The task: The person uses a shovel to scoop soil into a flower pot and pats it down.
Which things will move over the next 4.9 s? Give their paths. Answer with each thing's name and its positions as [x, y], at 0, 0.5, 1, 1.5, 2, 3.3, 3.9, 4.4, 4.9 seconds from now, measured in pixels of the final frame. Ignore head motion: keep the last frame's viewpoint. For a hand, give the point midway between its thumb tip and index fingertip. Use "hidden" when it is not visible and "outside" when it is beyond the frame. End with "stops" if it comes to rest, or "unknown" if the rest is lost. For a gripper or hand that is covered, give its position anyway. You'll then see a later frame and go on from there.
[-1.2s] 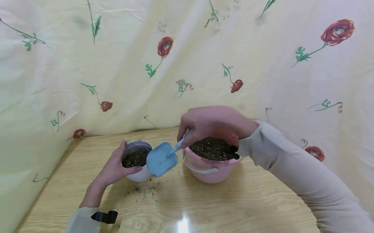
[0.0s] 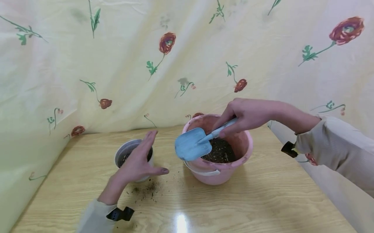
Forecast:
small light blue plastic shovel: [202, 140] [216, 134] [229, 132] [230, 133] [231, 135] [227, 145] [224, 147] [222, 150] [218, 149]
left hand: [168, 149] [194, 142] [206, 135] stops
right hand: [223, 137] [236, 132] [246, 131] [246, 133] [247, 131] [243, 143] [241, 144] [238, 147] [232, 148]

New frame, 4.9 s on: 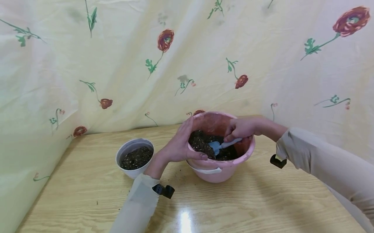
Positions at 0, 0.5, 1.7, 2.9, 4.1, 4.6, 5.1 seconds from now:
small light blue plastic shovel: [220, 146] [216, 144] [214, 144] [219, 137] [222, 132] stops
right hand: [234, 144] [231, 142] [225, 144] [235, 139] [238, 135] stops

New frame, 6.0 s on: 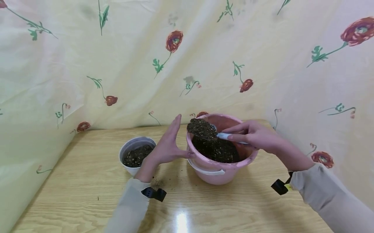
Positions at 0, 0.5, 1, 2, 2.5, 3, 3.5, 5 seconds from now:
small light blue plastic shovel: [217, 135] [207, 137] [196, 137] [179, 143] [169, 145] [162, 145] [157, 145] [150, 150]
left hand: [194, 134] [181, 137] [171, 138] [155, 143] [150, 145] unknown
right hand: [230, 138] [219, 139] [210, 140] [191, 144] [180, 145] [173, 146] [165, 145] [162, 154]

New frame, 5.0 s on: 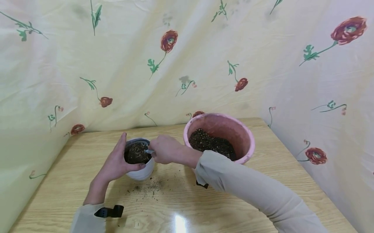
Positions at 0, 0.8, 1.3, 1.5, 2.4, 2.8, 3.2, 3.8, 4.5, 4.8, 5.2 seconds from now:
small light blue plastic shovel: [147, 151] [146, 143] [148, 142] [147, 142] [154, 138] [168, 130] [180, 123] [212, 121] [227, 126] [226, 127] [222, 130]
left hand: [141, 148] [141, 148] [141, 148] [141, 148] [141, 148] [142, 148] [152, 144] [176, 139] [200, 139] [210, 139] [215, 140]
right hand: [159, 155] [158, 142] [159, 137] [159, 137] [172, 137] [182, 129] [196, 123] [231, 120] [244, 127] [241, 128] [239, 128]

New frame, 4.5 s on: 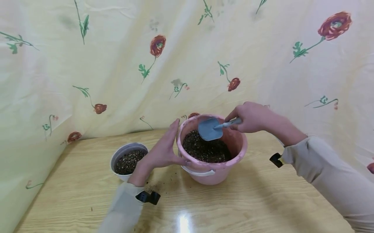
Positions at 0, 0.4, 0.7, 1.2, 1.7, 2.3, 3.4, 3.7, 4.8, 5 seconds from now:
small light blue plastic shovel: [217, 127] [218, 127] [214, 131] [212, 131] [209, 137] [207, 145] [207, 145] [208, 144] [215, 138] [215, 138]
left hand: [190, 140] [201, 140] [205, 141] [205, 140] [198, 139] stops
right hand: [235, 126] [232, 127] [231, 128] [228, 128] [226, 133] [220, 144] [220, 146] [220, 144] [228, 141] [229, 140]

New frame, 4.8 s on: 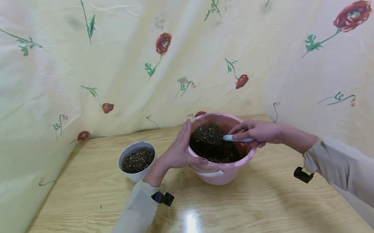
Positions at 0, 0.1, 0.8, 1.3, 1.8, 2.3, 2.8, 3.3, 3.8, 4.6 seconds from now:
small light blue plastic shovel: [223, 137] [223, 137] [224, 128] [224, 120] [223, 114] [220, 116] [209, 120] [195, 122] [184, 126] [166, 129]
left hand: [204, 139] [204, 139] [198, 137] [193, 138] unknown
right hand: [237, 140] [237, 140] [240, 133] [238, 123] [239, 116] [235, 119] [223, 121] [210, 124] [196, 126] [178, 129]

